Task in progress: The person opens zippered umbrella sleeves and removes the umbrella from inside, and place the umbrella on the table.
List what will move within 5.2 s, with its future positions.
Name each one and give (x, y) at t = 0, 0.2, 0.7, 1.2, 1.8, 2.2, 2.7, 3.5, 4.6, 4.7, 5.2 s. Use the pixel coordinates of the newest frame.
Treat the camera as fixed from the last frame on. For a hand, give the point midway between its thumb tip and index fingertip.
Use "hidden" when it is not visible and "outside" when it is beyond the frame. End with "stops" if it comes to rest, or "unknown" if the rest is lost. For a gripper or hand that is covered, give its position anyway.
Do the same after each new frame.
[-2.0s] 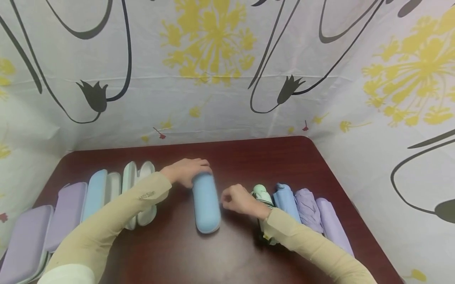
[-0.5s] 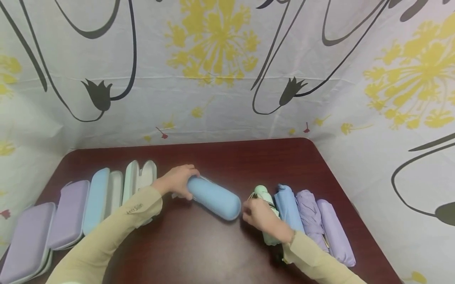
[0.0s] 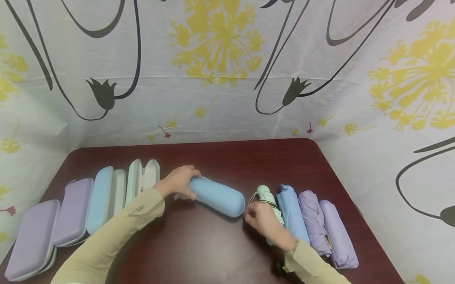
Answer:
left hand: (203, 187) (202, 189) (201, 189) (202, 190) (201, 192) (199, 193) (198, 195) stops

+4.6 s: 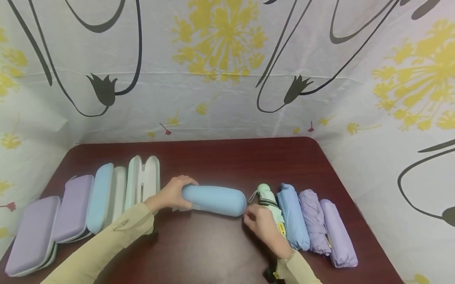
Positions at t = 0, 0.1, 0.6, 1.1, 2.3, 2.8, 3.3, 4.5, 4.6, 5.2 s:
right hand: (250, 217) (249, 217) (249, 216) (252, 210) (246, 209) (245, 207) (236, 209) (210, 211) (210, 211) (233, 188)

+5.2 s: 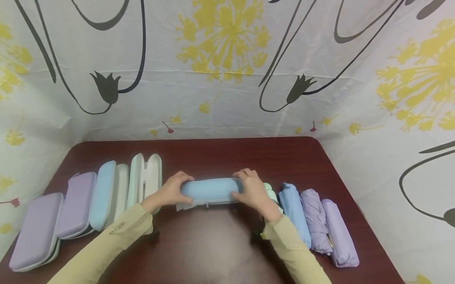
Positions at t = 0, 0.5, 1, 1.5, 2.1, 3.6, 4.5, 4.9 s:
left hand: (197, 191) (197, 180) (203, 169) (213, 170) (214, 178) (207, 190) stops
right hand: (236, 187) (239, 195) (233, 209) (223, 215) (233, 200) (225, 185) (219, 183) (219, 183)

